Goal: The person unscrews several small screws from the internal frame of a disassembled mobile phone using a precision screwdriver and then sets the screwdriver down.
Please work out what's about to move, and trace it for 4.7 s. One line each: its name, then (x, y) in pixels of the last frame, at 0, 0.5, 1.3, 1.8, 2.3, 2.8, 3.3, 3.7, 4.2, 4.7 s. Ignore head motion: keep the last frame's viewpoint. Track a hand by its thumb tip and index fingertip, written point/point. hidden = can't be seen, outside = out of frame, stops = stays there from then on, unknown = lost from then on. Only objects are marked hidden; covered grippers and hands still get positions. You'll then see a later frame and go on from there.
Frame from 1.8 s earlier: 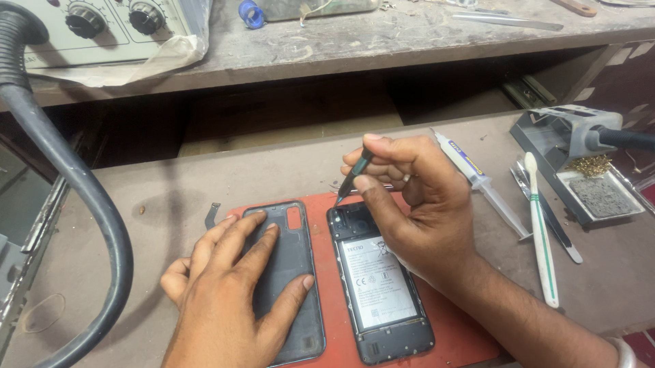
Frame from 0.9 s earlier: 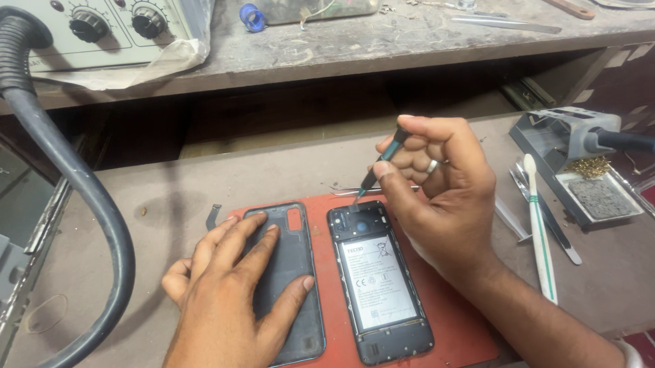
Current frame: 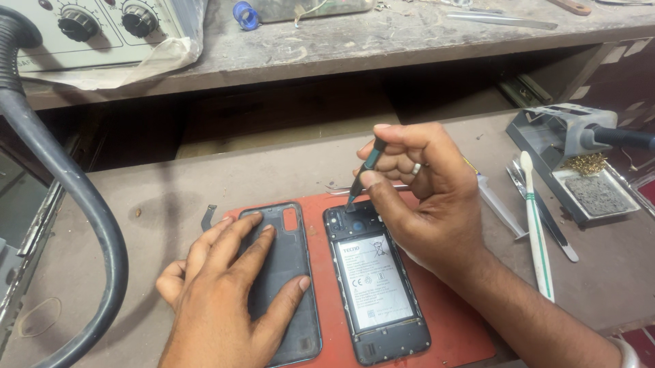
black and teal precision screwdriver: (365, 172) (365, 171) (368, 170) (366, 172) (369, 174) (370, 173) (361, 175) (359, 179) (359, 179) (357, 184)
right hand: (370, 178)/(379, 136) (363, 179)/(376, 134) (367, 170)/(383, 129) (365, 176)/(385, 138) (380, 173)/(390, 137) (382, 174)/(387, 142) (367, 184)/(377, 145) (371, 179)/(377, 151) (371, 177)/(379, 147) (361, 181)/(375, 154)

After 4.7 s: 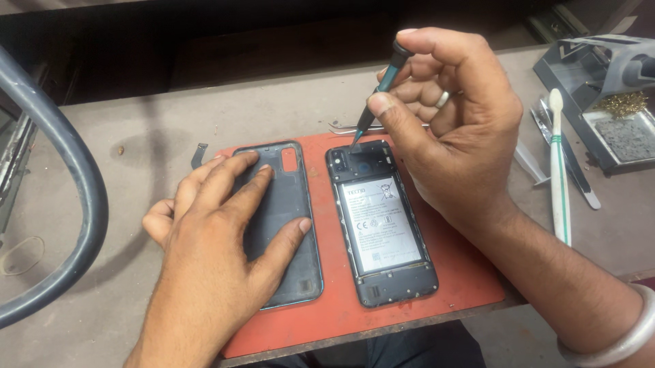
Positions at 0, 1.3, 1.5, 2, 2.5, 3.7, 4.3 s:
black and teal precision screwdriver: (378, 96) (372, 93) (380, 89) (382, 80) (445, 100) (500, 231) (491, 251)
right hand: (383, 93)/(406, 51) (377, 104)/(390, 45) (377, 91)/(396, 30) (384, 95)/(414, 22) (436, 113)/(483, 35) (487, 240)/(563, 177) (470, 259)/(548, 210)

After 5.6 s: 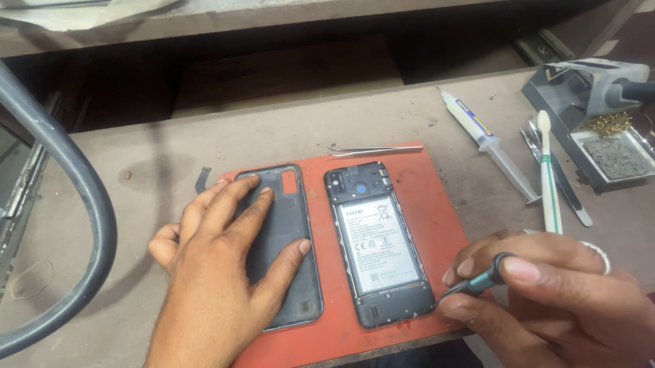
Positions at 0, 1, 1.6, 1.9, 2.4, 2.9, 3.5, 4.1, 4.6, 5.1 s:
black and teal precision screwdriver: (475, 284) (486, 272) (483, 272) (484, 270) (488, 276) (492, 268) (489, 273) (475, 259) (473, 272) (488, 282)
right hand: (456, 302)/(509, 254) (480, 281)/(533, 235) (475, 290)/(515, 244) (493, 278)/(512, 241) (492, 284)/(522, 248) (492, 283)/(530, 242) (498, 270)/(526, 240) (481, 252)/(506, 213) (485, 260)/(500, 243) (508, 276)/(530, 262)

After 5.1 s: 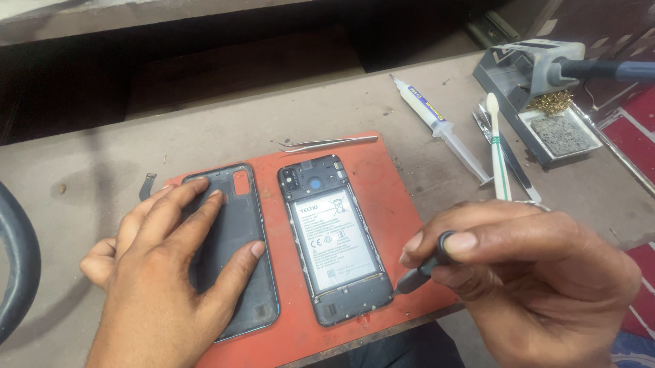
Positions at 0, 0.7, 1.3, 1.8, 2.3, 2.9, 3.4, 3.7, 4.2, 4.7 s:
black and teal precision screwdriver: (424, 269) (421, 258) (413, 258) (415, 264) (413, 258) (415, 255) (416, 252) (420, 259) (416, 266) (414, 261)
right hand: (444, 262)/(459, 246) (417, 257)/(450, 232) (408, 252)/(436, 228) (412, 266)/(436, 240) (413, 259)/(443, 227) (416, 252)/(445, 223) (433, 235)/(450, 218) (430, 234)/(462, 219) (420, 258)/(445, 235) (412, 257)/(445, 228)

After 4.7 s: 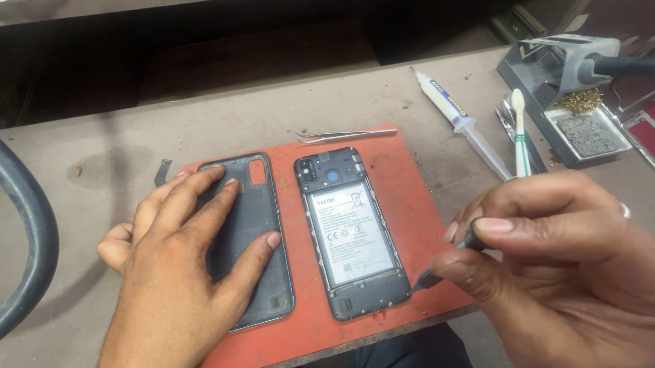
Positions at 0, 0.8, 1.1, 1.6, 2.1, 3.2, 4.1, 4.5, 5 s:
black and teal precision screwdriver: (449, 258) (453, 261) (457, 267) (461, 260) (458, 238) (393, 260) (389, 255) (391, 259) (393, 251)
right hand: (447, 253)/(487, 224) (468, 250)/(481, 232) (460, 271)/(482, 236) (462, 252)/(485, 223) (437, 249)/(484, 171) (381, 286)/(418, 217) (405, 253)/(403, 213) (398, 270)/(410, 233) (392, 263)/(415, 215)

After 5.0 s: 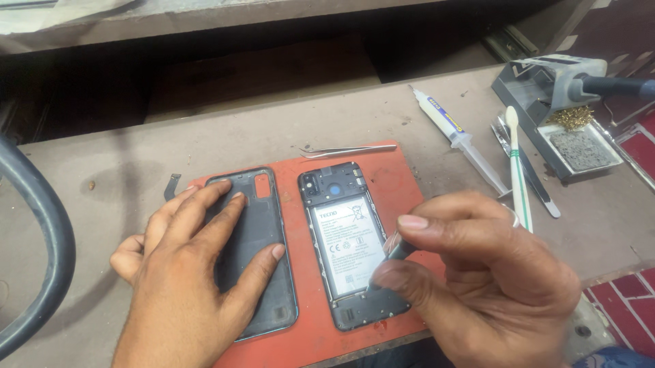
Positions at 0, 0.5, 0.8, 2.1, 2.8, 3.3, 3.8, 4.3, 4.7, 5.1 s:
black and teal precision screwdriver: (391, 260) (397, 254) (390, 265) (384, 256) (390, 257) (392, 259) (394, 260) (392, 257) (390, 262) (404, 250)
right hand: (390, 271)/(410, 226) (408, 264)/(423, 218) (395, 279)/(410, 238) (389, 279)/(403, 220) (391, 281)/(412, 223) (394, 276)/(417, 224) (394, 281)/(420, 227) (384, 284)/(414, 222) (393, 282)/(406, 230) (394, 271)/(431, 200)

